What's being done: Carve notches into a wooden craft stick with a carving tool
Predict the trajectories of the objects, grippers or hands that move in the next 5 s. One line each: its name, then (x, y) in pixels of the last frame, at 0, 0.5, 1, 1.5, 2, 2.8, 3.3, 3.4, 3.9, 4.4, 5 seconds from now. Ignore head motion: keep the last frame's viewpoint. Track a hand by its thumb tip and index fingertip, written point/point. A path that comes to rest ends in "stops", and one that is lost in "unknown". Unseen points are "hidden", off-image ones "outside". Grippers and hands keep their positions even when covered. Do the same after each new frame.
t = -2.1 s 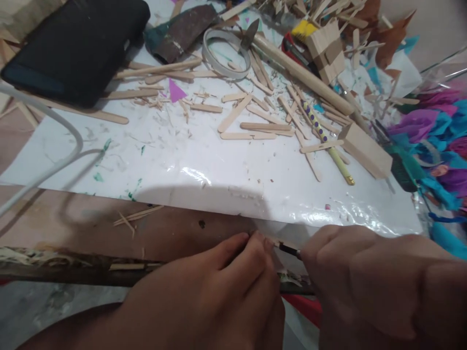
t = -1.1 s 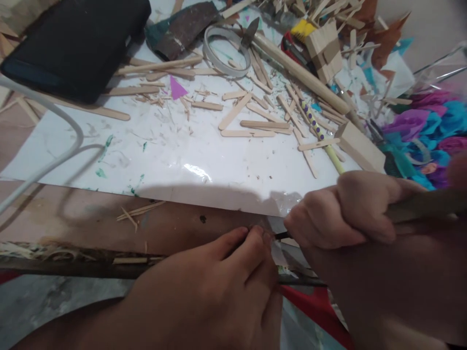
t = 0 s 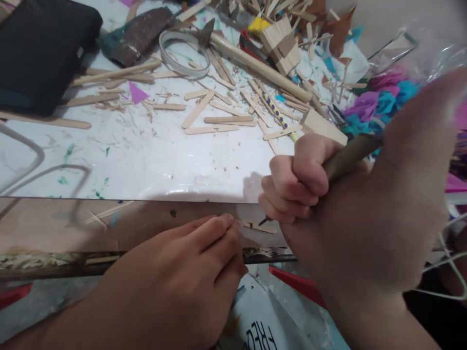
wooden-handled carving tool: (334, 169) (310, 204) (300, 208) (290, 212) (290, 212) (291, 215) (290, 211) (290, 213) (323, 205) (323, 193) (322, 188)

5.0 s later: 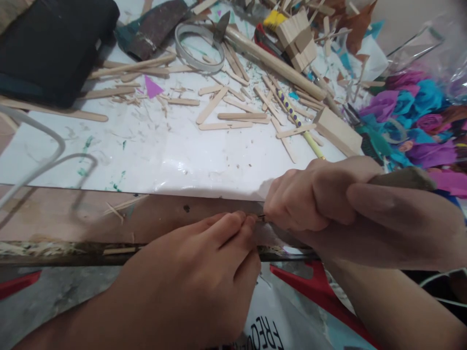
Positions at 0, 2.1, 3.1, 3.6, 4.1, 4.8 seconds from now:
wooden-handled carving tool: (354, 187) (336, 172) (296, 153) (272, 148) (286, 147) (303, 151)
left hand: (253, 261)/(256, 246) (248, 258)/(254, 255) (252, 260)/(250, 248) (264, 252)/(256, 243) (256, 248)/(258, 244) (248, 252)/(256, 242)

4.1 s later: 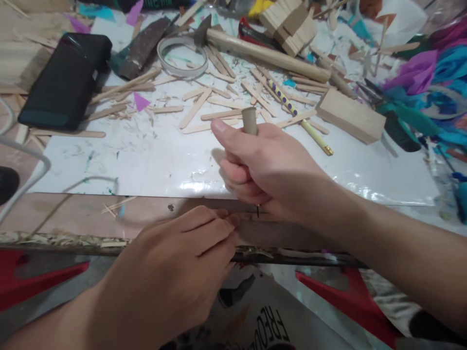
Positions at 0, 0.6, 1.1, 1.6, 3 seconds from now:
wooden-handled carving tool: (251, 141) (257, 143) (231, 145) hidden (247, 144)
right hand: (200, 122)/(248, 170) (197, 104)/(249, 174) (179, 127)/(229, 162) unknown

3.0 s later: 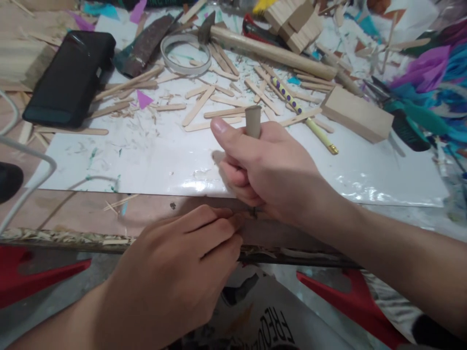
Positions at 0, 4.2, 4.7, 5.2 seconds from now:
wooden-handled carving tool: (253, 141) (338, 222) (324, 171) (327, 169)
left hand: (236, 248)/(244, 241) (229, 236)/(241, 234) (229, 253)/(243, 249) (230, 250)/(247, 241)
right hand: (199, 122)/(250, 176) (288, 221)/(296, 213) (258, 201)/(266, 207) (266, 209)/(275, 212)

